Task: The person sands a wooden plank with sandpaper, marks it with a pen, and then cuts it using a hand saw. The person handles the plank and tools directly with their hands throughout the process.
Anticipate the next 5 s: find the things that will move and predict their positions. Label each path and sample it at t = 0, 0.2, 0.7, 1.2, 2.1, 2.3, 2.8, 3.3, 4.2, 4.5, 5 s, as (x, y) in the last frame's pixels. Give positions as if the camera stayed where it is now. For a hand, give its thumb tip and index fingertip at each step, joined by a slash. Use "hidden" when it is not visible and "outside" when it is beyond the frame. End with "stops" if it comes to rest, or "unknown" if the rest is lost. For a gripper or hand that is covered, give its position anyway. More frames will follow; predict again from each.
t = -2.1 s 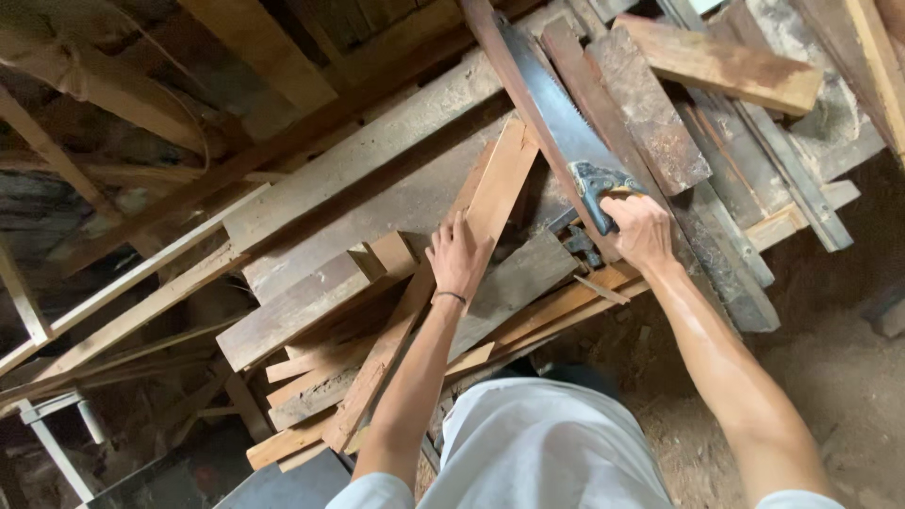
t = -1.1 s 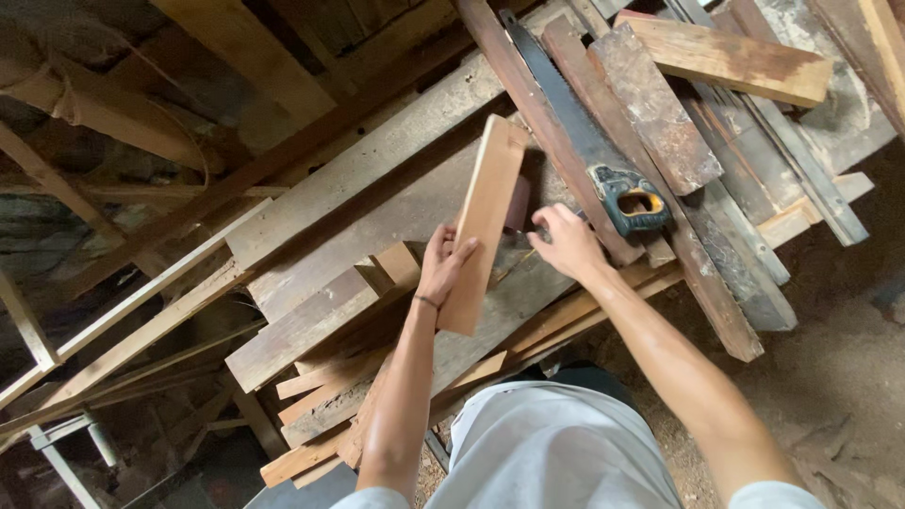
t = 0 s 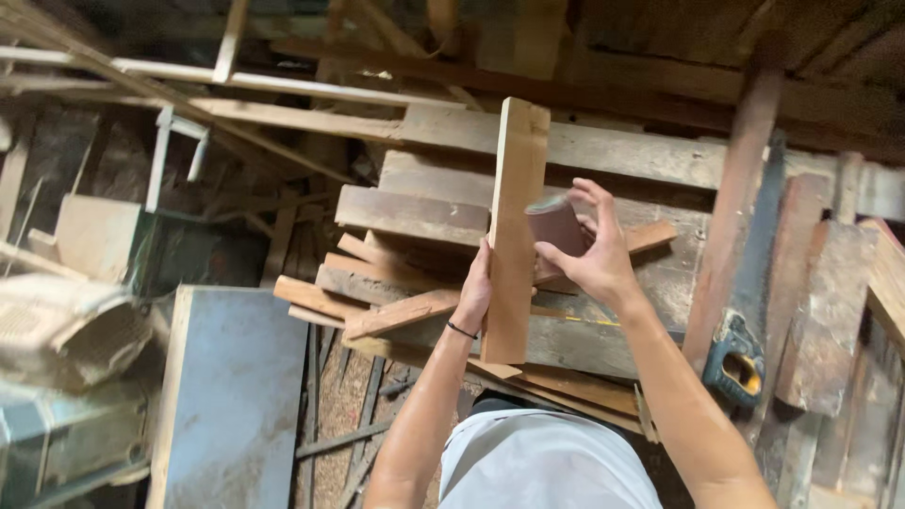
light wooden plank: (515, 230) (500, 241) (434, 272) (402, 229) (407, 228) (405, 236) (404, 235) (400, 237) stops
maroon sandpaper roll: (556, 229) (525, 196) (423, 312) (397, 250) (380, 276) (399, 213) (379, 284) (366, 261) (390, 263) (421, 148) (380, 261)
left hand: (482, 238)/(523, 242) (469, 258)/(513, 260) (394, 283)/(425, 269) (415, 321)/(361, 260) (412, 331)/(391, 303) (412, 333)/(390, 302) (408, 333)/(392, 313) (407, 339)/(392, 314) (404, 334)/(368, 304) (403, 336)/(377, 320) (395, 334)/(358, 301)
right hand: (542, 252)/(574, 189) (511, 215)/(528, 163) (433, 334)/(408, 297) (400, 277)/(377, 246) (392, 300)/(362, 289) (399, 226)/(381, 216) (391, 294)/(364, 288) (364, 274)/(361, 268) (389, 270)/(400, 274) (412, 167)/(407, 146) (382, 277)/(362, 270)

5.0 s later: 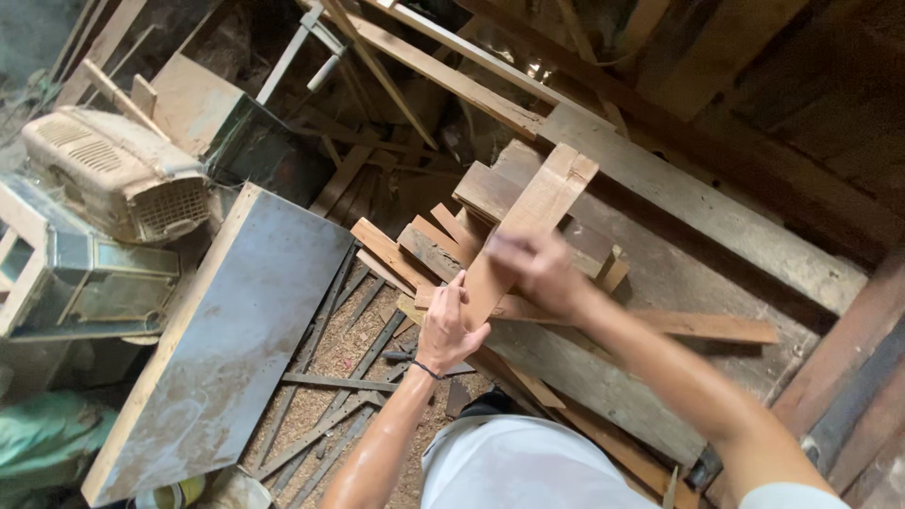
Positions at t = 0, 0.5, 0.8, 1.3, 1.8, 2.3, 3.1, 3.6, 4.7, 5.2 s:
light wooden plank: (523, 233) (560, 223) (645, 270) (764, 357) (839, 424) (865, 461) outside outside outside outside
maroon sandpaper roll: (509, 252) (536, 270) (743, 263) (813, 396) (804, 448) outside outside outside outside outside
left hand: (484, 323)/(462, 277) (504, 312)/(488, 286) (556, 333)/(552, 305) (639, 390)/(655, 351) (701, 433)/(742, 387) (731, 456)/(747, 432) outside outside outside outside
right hand: (501, 266)/(490, 253) (527, 275)/(513, 262) (685, 261)/(705, 238) (749, 373)/(768, 360) (727, 419)/(754, 400) outside outside outside outside outside

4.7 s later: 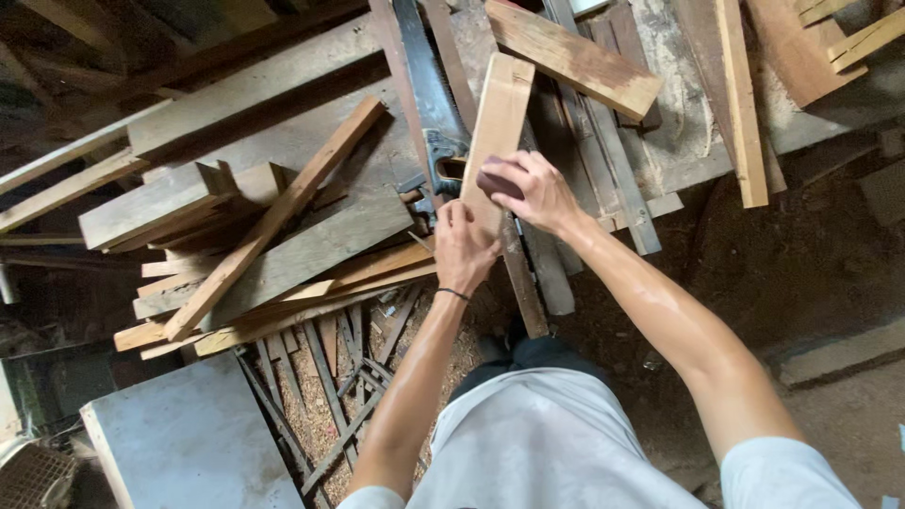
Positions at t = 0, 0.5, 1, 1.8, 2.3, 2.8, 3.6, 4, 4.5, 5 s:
light wooden plank: (495, 148) (477, 182) (378, 165) (296, 140) (345, 112) (419, 105) (487, 136) (481, 136) (464, 126) (348, 141)
maroon sandpaper roll: (499, 180) (497, 165) (379, 224) (327, 110) (473, 78) (450, 76) stops
black marker pen: hidden hidden hidden hidden (522, 204) (522, 204) hidden hidden (527, 208) (427, 128)
white pen cap: hidden hidden hidden hidden (523, 192) (523, 192) hidden hidden (528, 205) (425, 127)
left hand: (495, 239)/(465, 216) (470, 242)/(462, 238) (354, 222)/(387, 226) (289, 190)/(301, 198) (332, 164)/(338, 176) (399, 162)/(402, 173) (459, 189)/(460, 197) (455, 187)/(456, 196) (436, 182)/(438, 187) (340, 191)/(350, 195)
right hand: (493, 200)/(486, 165) (494, 182)/(489, 148) (391, 248)/(364, 234) (332, 130)/(316, 105) (468, 92)/(486, 57) (513, 111)/(517, 99) (545, 224)/(528, 190) (544, 215)/(524, 187) (527, 215)/(532, 201) (431, 134)/(431, 127)

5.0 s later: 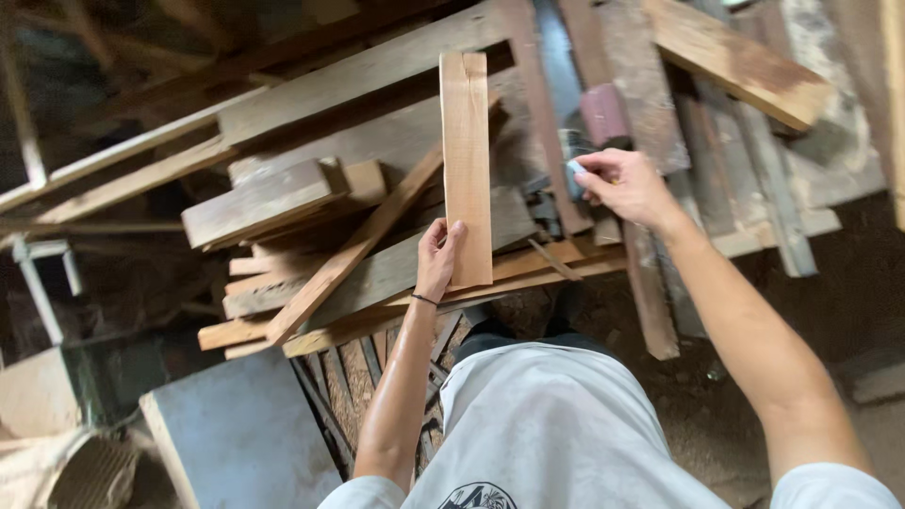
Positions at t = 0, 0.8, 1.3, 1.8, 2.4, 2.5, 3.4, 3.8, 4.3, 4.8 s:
light wooden plank: (467, 170) (430, 194) (430, 194) (430, 194) (430, 194) (430, 194) (434, 189) (436, 189) (427, 206) (437, 202)
black marker pen: (591, 175) (433, 227) (444, 207) (437, 178) (441, 182) (444, 183) (502, 179) (535, 165) (480, 166) (421, 230)
white pen cap: (575, 168) (428, 229) (415, 220) (425, 209) (428, 209) (431, 211) (511, 219) (550, 203) (502, 220) (457, 235)
left hand: (459, 224)/(463, 225) (430, 229)/(438, 233) (406, 222)/(412, 223) (417, 219)/(422, 211) (418, 221)/(423, 213) (420, 222)/(425, 215) (472, 222)/(416, 177) (432, 237)/(421, 176) (423, 240)/(411, 198) (374, 263)/(348, 249)
right hand: (578, 176)/(572, 165) (434, 226)/(443, 226) (452, 204)/(454, 214) (461, 159)/(458, 158) (468, 163)/(463, 163) (468, 167)/(464, 166) (517, 159)/(505, 156) (539, 151)/(528, 155) (500, 178)/(488, 163) (417, 243)/(420, 237)

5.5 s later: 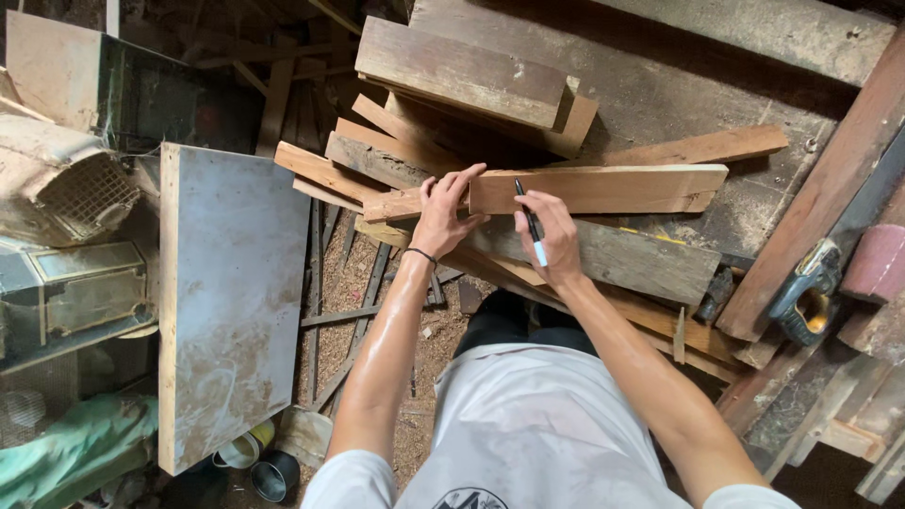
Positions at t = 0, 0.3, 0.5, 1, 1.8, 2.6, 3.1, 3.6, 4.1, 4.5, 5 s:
black marker pen: (529, 219) (532, 220) (530, 225) (523, 217) (519, 213) (518, 225) (518, 240) (528, 254) (567, 219) (563, 217) (559, 219)
white pen cap: (540, 253) (540, 254) (540, 257) (531, 246) (528, 241) (527, 254) (526, 267) (536, 277) (575, 250) stops
right hand: (519, 213)/(523, 197) (520, 217)/(522, 199) (520, 225)/(532, 201) (514, 216)/(523, 194) (511, 211)/(521, 192) (509, 224)/(521, 204) (509, 237)/(519, 219) (517, 247)/(526, 229) (559, 215)/(572, 195) (555, 214)/(565, 196) (550, 215)/(560, 197)

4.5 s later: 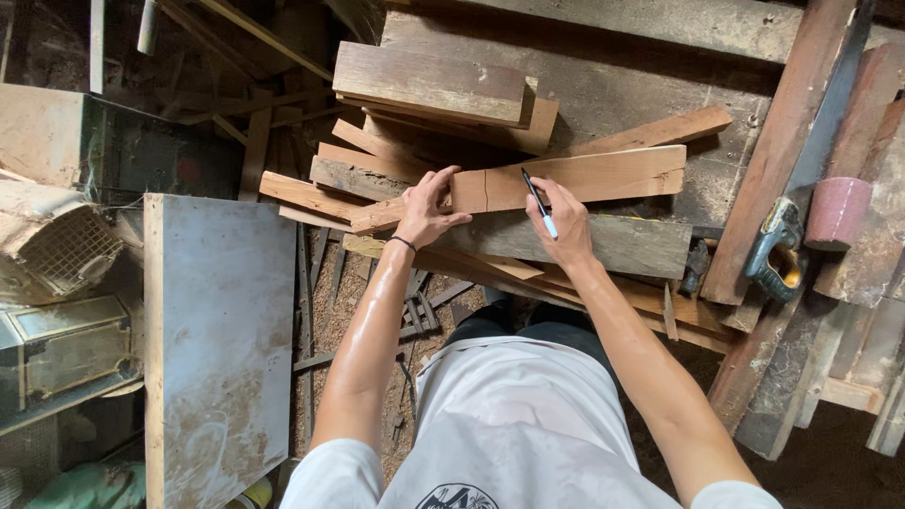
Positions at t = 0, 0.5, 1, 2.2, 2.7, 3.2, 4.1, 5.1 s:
black marker pen: (537, 199) (534, 200) (532, 200) (661, 209) (723, 210) (655, 217) (602, 207) (544, 95)
white pen cap: (550, 226) (546, 227) (545, 227) (628, 239) (616, 239) (606, 198) (587, 191) (555, 70)
left hand: (470, 223)/(457, 166) (469, 225)/(457, 167) (468, 225)/(457, 168) (632, 252)/(625, 245) (615, 244)/(616, 243) (605, 205)/(613, 198) (585, 197)/(592, 172) (359, 66)/(366, 73)
right hand: (530, 197)/(536, 180) (525, 198)/(532, 181) (523, 198)/(531, 179) (657, 222)/(669, 194) (723, 198)/(744, 179) (658, 228)/(659, 212) (612, 215)/(609, 207) (507, 90)/(520, 96)

